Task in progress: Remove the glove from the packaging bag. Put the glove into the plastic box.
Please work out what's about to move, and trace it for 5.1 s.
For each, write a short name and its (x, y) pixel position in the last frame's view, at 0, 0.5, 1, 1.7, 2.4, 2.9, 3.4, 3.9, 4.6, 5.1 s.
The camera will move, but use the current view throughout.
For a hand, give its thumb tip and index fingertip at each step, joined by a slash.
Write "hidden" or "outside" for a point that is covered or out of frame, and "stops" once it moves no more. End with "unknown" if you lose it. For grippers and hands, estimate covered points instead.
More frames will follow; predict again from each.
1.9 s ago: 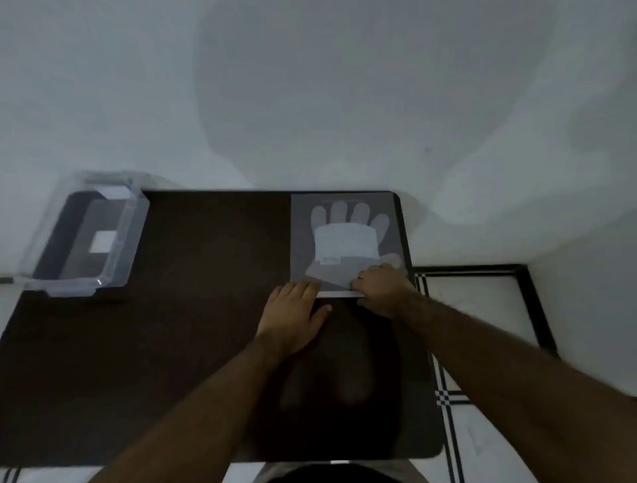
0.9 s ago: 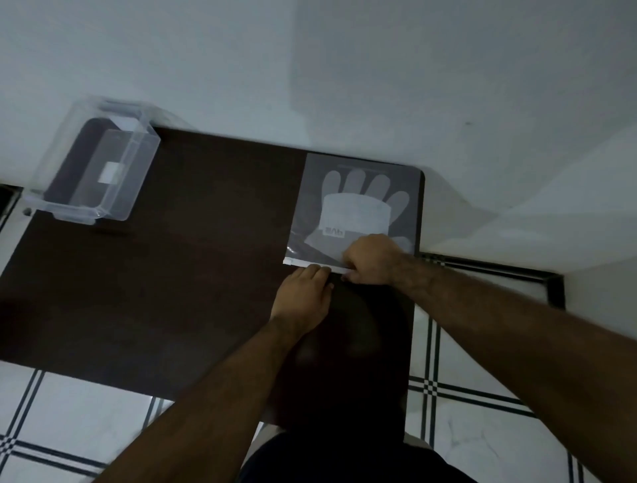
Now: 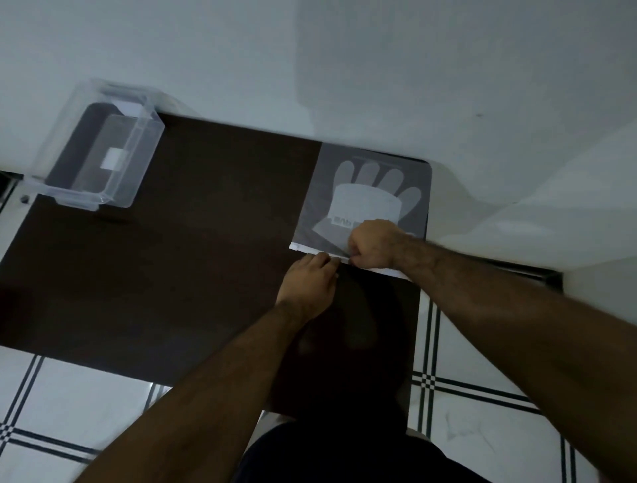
translucent zip packaging bag: (364, 207) (366, 203) (368, 202) (374, 202) (359, 201) (352, 198) stops
clear disposable plastic glove: (364, 209) (364, 209) (364, 209) (376, 200) (345, 208) (329, 274) (315, 339) (314, 354) (307, 345) (294, 347)
clear disposable plastic glove: (364, 209) (364, 209) (364, 209) (376, 200) (345, 209) (332, 273) (318, 328) (317, 334) (315, 325) (315, 325)
left hand: (335, 273)/(335, 263) (340, 261)/(337, 259) (349, 246)/(344, 246) (349, 237)/(351, 236) (333, 259)/(333, 259) (312, 326)/(312, 328) (302, 385)/(301, 391) (301, 396)/(296, 399) (234, 375)/(240, 362) (234, 364)/(239, 353)
right hand: (351, 259)/(360, 256) (354, 233)/(359, 238) (362, 229)/(362, 235) (362, 224)/(366, 234) (348, 213)/(353, 191) (343, 213)/(344, 188) (322, 288)/(324, 279) (323, 414)/(329, 387) (264, 360)/(276, 358) (260, 355)/(270, 358)

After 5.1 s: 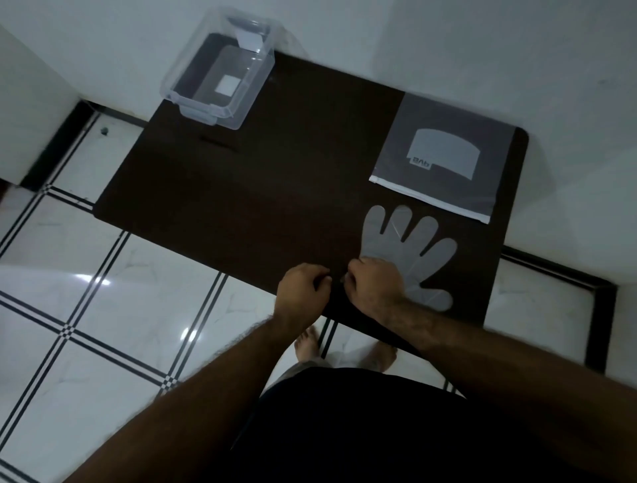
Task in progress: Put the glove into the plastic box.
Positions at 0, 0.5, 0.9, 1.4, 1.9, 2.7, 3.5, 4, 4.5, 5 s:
clear disposable plastic glove: (400, 259) (399, 260) (399, 259) (400, 260) (404, 258) (435, 252) (511, 167) (339, 96) (235, 6) outside
clear disposable plastic glove: (400, 259) (400, 259) (400, 259) (399, 261) (389, 268) (394, 275) (398, 263) stops
left hand: (325, 276)/(328, 270) (324, 273)/(329, 272) (344, 276)/(346, 272) (364, 276)/(368, 277) (362, 275)/(365, 278) (390, 280)/(387, 278) (502, 125)/(515, 118) (310, 37)/(316, 37) outside outside
right hand: (346, 275)/(354, 280) (347, 276)/(354, 280) (358, 273)/(361, 279) (372, 274)/(371, 278) (388, 264)/(383, 272) (461, 233)/(452, 242) (591, 108)/(552, 122) (364, 37)/(367, 31) outside outside

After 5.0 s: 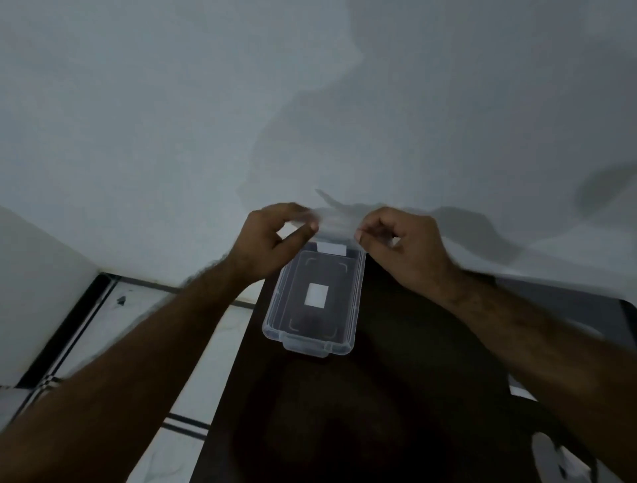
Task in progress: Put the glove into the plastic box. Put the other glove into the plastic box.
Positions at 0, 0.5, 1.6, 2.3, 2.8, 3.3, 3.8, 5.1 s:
clear disposable plastic glove: (336, 221) (320, 254) (316, 287) (317, 288) (319, 297) stops
clear disposable plastic glove: (567, 464) (567, 464) (567, 464) (567, 464) (567, 464) outside outside (442, 320)
left hand: (310, 224)/(311, 215) (300, 284)/(301, 275) (295, 313)/(292, 308) (291, 303)/(301, 286) (332, 324)/(326, 319) outside outside (466, 340)/(464, 338)
right hand: (362, 237)/(362, 233) (330, 295)/(329, 296) (323, 321)/(321, 301) (331, 322)/(329, 307) (367, 340)/(357, 324) outside outside (548, 364)/(550, 334)

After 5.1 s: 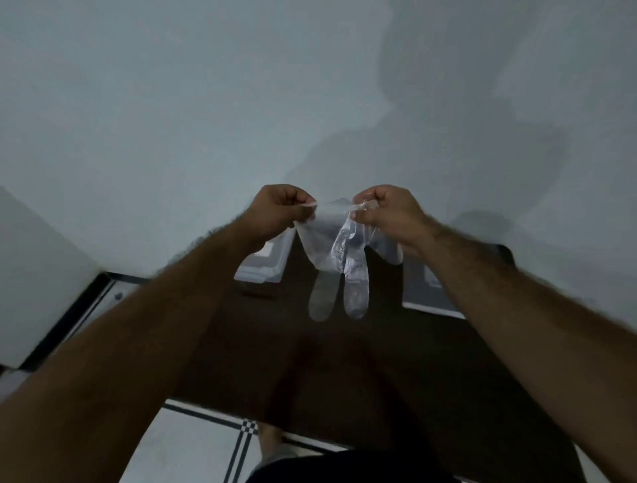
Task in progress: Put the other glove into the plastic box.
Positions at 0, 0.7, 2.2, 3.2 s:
clear disposable plastic glove: (340, 244) (228, 172) (246, 221) (241, 222)
left hand: (309, 211)/(310, 212) (234, 157)/(237, 157) (244, 252)/(244, 251) (237, 255)/(241, 257)
right hand: (353, 220)/(357, 206) (265, 172)/(270, 162) (268, 258)/(265, 253) (257, 262)/(263, 266)

